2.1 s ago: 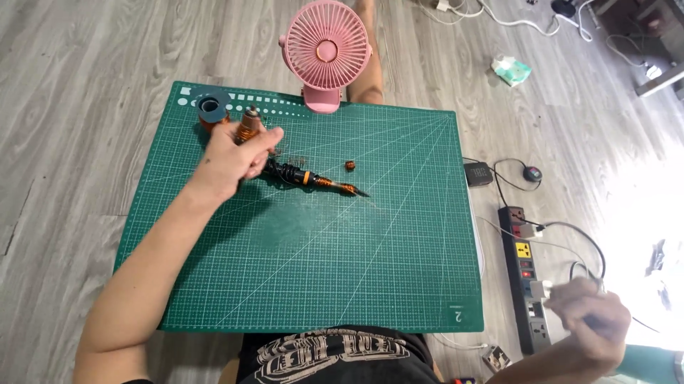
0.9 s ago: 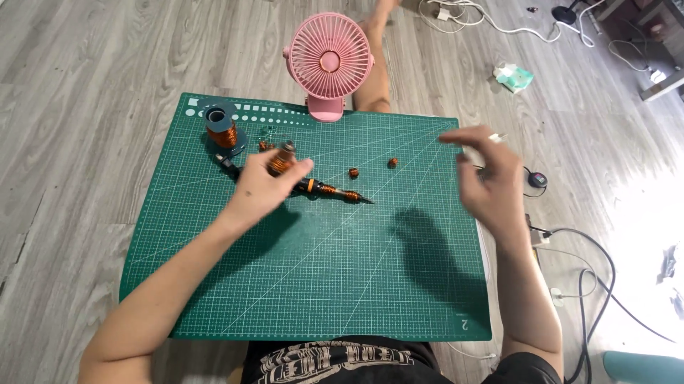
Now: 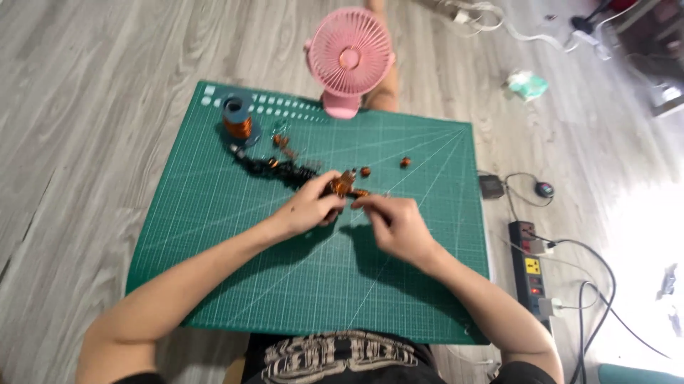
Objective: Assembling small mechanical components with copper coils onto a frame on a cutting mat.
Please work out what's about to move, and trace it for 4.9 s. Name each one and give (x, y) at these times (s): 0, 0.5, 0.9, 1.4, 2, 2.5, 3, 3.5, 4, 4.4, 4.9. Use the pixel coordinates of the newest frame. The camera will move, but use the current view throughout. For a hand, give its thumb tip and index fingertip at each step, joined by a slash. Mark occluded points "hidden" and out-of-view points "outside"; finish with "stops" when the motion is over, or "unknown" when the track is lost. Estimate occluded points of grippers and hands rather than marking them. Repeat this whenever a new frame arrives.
dark cylindrical tool with copper winding: (339, 189) (360, 224) (359, 225) (360, 224) (355, 208) (359, 209) (363, 216) (356, 208) (362, 214) (356, 200) (363, 215)
left hand: (345, 199)/(349, 195) (359, 235)/(365, 214) (358, 239)/(365, 211) (356, 237)/(363, 219) (360, 213)/(366, 196) (362, 218)/(364, 196) (359, 219)/(375, 205) (360, 211)/(367, 196) (361, 218)/(370, 203) (357, 208)/(364, 187) (363, 219)/(374, 202)
right hand: (367, 209)/(353, 203) (377, 206)/(366, 209) (374, 197)/(375, 195) (375, 204)/(374, 201) (375, 202)/(365, 205) (378, 188)/(378, 189) (375, 194)/(375, 193) (378, 207)/(376, 209) (379, 193)/(380, 191) (378, 205)/(370, 208) (377, 196)/(375, 193)

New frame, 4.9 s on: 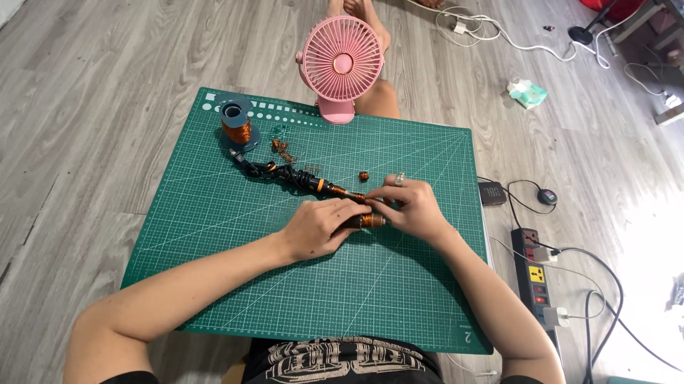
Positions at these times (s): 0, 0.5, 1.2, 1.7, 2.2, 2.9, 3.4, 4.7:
dark cylindrical tool with copper winding: (358, 221) (347, 199) (361, 227) (350, 201) (353, 214) (360, 219) (353, 205) (353, 205)
left hand: (358, 225)/(369, 207) (350, 210)/(356, 187) (361, 229)/(373, 218) (352, 209)/(359, 189) (354, 219)/(365, 203) (357, 222)/(366, 210) (351, 211)/(357, 194) (356, 216)/(360, 193)
right hand: (371, 201)/(369, 199) (370, 208)/(362, 206) (374, 193)/(372, 192) (374, 218)/(369, 217) (378, 213)/(370, 216) (373, 194)/(369, 192) (371, 211)/(369, 215) (370, 219)/(372, 225)

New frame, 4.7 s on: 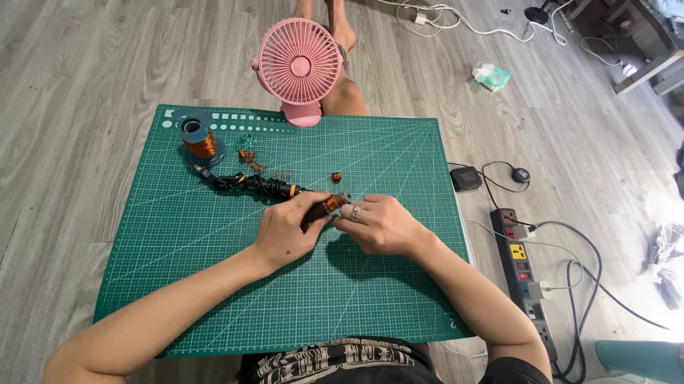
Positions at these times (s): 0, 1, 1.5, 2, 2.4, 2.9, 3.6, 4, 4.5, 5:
dark cylindrical tool with copper winding: (324, 207) (307, 190) (315, 196) (303, 196) (293, 195) (277, 191) (288, 198) stops
left hand: (328, 218)/(329, 194) (318, 198)/(312, 180) (323, 206)/(319, 186) (317, 201)/(311, 186) (318, 197)/(310, 197) (311, 193)/(292, 195) (323, 205)/(302, 204) (322, 202)/(310, 203) (324, 206)/(309, 204) (322, 204)/(308, 198)
right hand: (339, 220)/(342, 225) (337, 215)/(338, 216) (333, 234)/(337, 229) (334, 218)/(335, 220) (345, 207)/(350, 213) (340, 217)/(332, 213) (329, 215)/(328, 210) (330, 208)/(325, 200) (331, 206)/(327, 198) (328, 213)/(328, 205)

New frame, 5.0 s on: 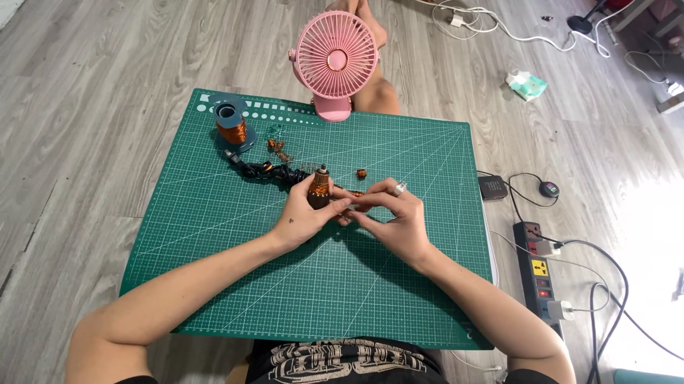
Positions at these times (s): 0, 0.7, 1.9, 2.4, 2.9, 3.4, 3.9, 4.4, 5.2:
dark cylindrical tool with copper winding: (318, 191) (320, 194) (330, 209) (331, 215) (326, 208) (330, 209) (318, 203) (310, 189) (306, 190)
left hand: (348, 200)/(333, 193) (353, 210)/(334, 198) (354, 216)/(344, 215) (351, 218)/(344, 221) (353, 213)/(341, 217) (345, 209)/(341, 209) (346, 204)/(330, 211) (338, 191)/(322, 200) (315, 182)/(320, 188)
right hand: (353, 210)/(354, 201) (358, 206)/(356, 201) (365, 213)/(357, 207) (364, 215)/(363, 206) (362, 210)/(358, 206) (373, 202)/(371, 212) (379, 198)/(366, 198) (375, 200)/(370, 184) (385, 229)/(382, 239)

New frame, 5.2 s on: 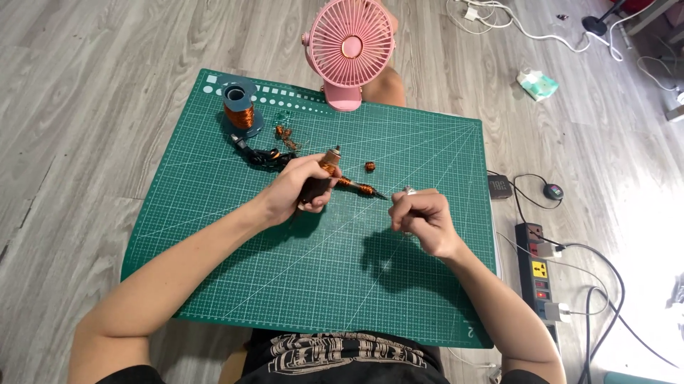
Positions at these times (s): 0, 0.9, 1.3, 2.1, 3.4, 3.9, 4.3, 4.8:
dark cylindrical tool with copper winding: (321, 177) (368, 222) (355, 201) (366, 210) (361, 186) (373, 216) (382, 232) (356, 175)
left hand: (331, 169)/(335, 175) (366, 227)/(377, 208) (364, 212)/(367, 188) (355, 214)/(369, 190) (354, 190)/(368, 174) (361, 206)/(379, 203) (369, 221)/(390, 224) (352, 186)/(361, 161)
right hand: (399, 222)/(395, 232) (401, 182)/(385, 173) (396, 185)/(384, 181) (392, 193)/(371, 194) (379, 200)/(373, 198) (395, 190)/(390, 194) (387, 191)/(377, 194) (374, 204)/(368, 206)

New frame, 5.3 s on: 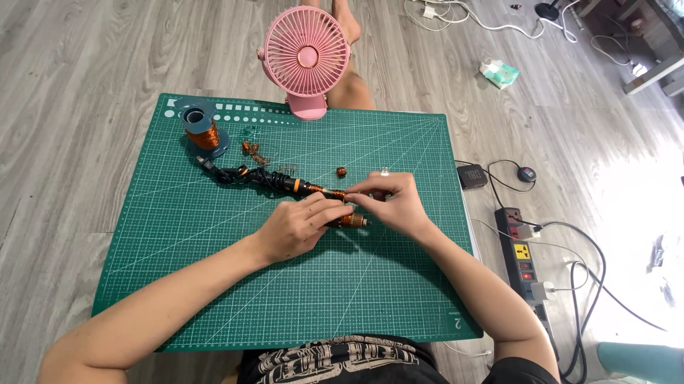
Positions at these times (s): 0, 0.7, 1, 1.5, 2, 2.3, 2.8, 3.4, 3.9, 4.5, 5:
dark cylindrical tool with copper winding: (344, 220) (346, 224) (344, 223) (313, 185) (305, 190) (300, 188) (300, 193) (307, 201) (307, 202) (314, 212) (320, 226)
left hand: (334, 217)/(349, 207) (337, 220)/(349, 210) (335, 221)/(345, 214) (320, 196)/(316, 169) (325, 196)/(321, 187) (325, 192)/(315, 188) (327, 197)/(318, 192) (336, 203)/(323, 197) (330, 201)/(321, 198) (335, 212)/(331, 207) (341, 223)/(328, 227)
right hand: (349, 198)/(347, 194) (350, 207)/(349, 208) (353, 197)/(357, 197) (343, 201)/(336, 199) (349, 194)/(345, 188) (346, 196)/(343, 189) (341, 201)/(344, 194) (339, 204)/(339, 178) (339, 213)/(334, 178) (339, 210)/(338, 208) (341, 204)/(343, 203)

